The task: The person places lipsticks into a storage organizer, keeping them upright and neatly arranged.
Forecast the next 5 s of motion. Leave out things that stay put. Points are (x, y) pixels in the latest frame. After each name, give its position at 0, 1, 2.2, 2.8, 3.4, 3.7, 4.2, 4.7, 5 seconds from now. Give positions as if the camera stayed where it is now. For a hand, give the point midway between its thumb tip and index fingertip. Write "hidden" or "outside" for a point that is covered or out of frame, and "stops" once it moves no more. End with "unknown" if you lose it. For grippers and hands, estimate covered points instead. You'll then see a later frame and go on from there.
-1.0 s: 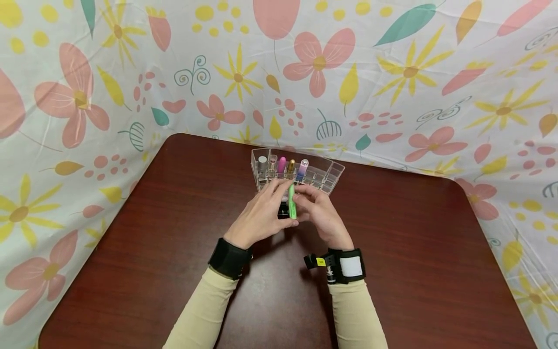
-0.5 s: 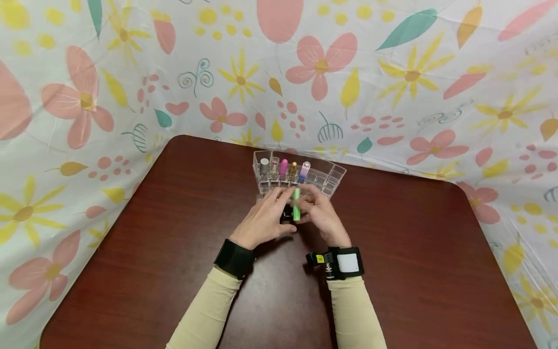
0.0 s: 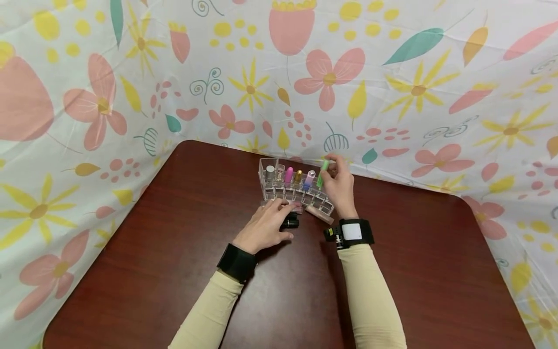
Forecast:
silver lipstick: hidden hidden hidden (266, 218) (263, 215) (263, 210) (266, 206) (269, 202) (271, 199)
left hand: (305, 220) (303, 220) (288, 197) (281, 198) (272, 198) (273, 201) (277, 202) (275, 199) (277, 186)
right hand: (333, 164) (328, 177) (328, 202) (323, 204) (277, 208) (273, 212) (275, 216) (275, 214) (278, 202)

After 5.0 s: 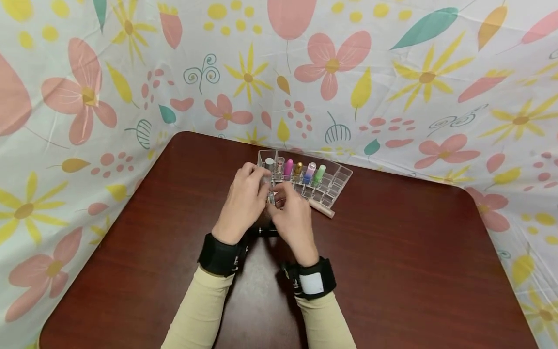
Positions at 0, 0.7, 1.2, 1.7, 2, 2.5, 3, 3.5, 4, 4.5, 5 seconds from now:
silver lipstick: (271, 194) (293, 192) (302, 192) (305, 188) (305, 188) (310, 186) (317, 183) stops
left hand: (278, 180) (297, 179) (306, 177) (308, 178) (306, 178) (313, 177) (320, 175) stops
right hand: (279, 197) (307, 194) (317, 191) (322, 188) (323, 186) (329, 184) (335, 183) stops

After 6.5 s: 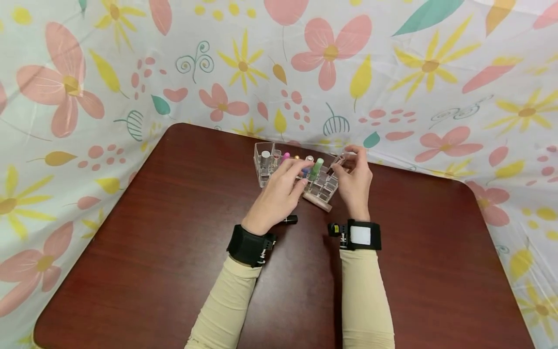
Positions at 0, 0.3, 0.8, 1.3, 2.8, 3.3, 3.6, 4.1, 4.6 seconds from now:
left hand: (319, 171) (317, 171) (315, 171) (314, 171) (316, 172) (306, 172) (292, 171) (291, 172) (296, 189)
right hand: (349, 156) (339, 161) (336, 167) (345, 166) (359, 171) (355, 169) (349, 171) (341, 178) (334, 195)

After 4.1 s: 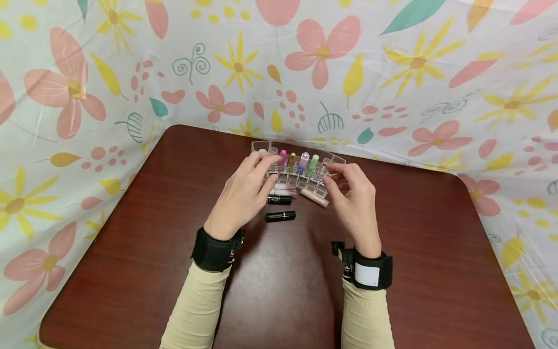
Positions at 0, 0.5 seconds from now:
left hand: (287, 168) (292, 184)
right hand: (335, 173) (329, 189)

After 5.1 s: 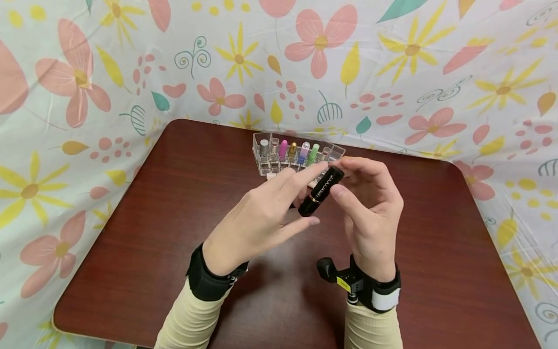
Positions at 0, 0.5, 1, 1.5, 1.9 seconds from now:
black lipstick with gold band: (321, 191) (310, 188) (307, 182) (305, 177) (325, 155)
left hand: (331, 194) (328, 191) (321, 182) (317, 178) (308, 177)
right hand: (346, 174) (324, 172) (317, 174) (315, 167) (335, 146)

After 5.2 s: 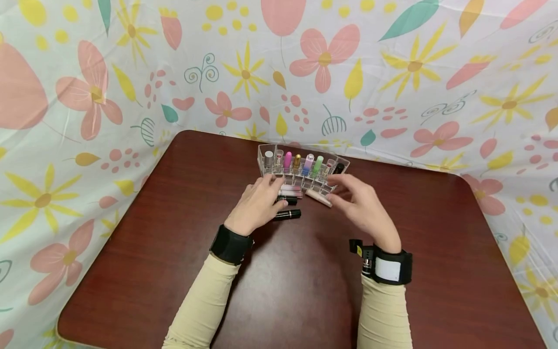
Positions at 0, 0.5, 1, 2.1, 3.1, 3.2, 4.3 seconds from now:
black lipstick with gold band: (287, 214) (287, 214) (290, 215) (287, 216) (304, 186) (307, 193) (309, 200)
left hand: (295, 194) (294, 212) (290, 212) (291, 217) (304, 185) (306, 190) (308, 195)
right hand: (334, 188) (303, 209) (297, 215) (299, 217) (320, 183) (323, 189) (326, 195)

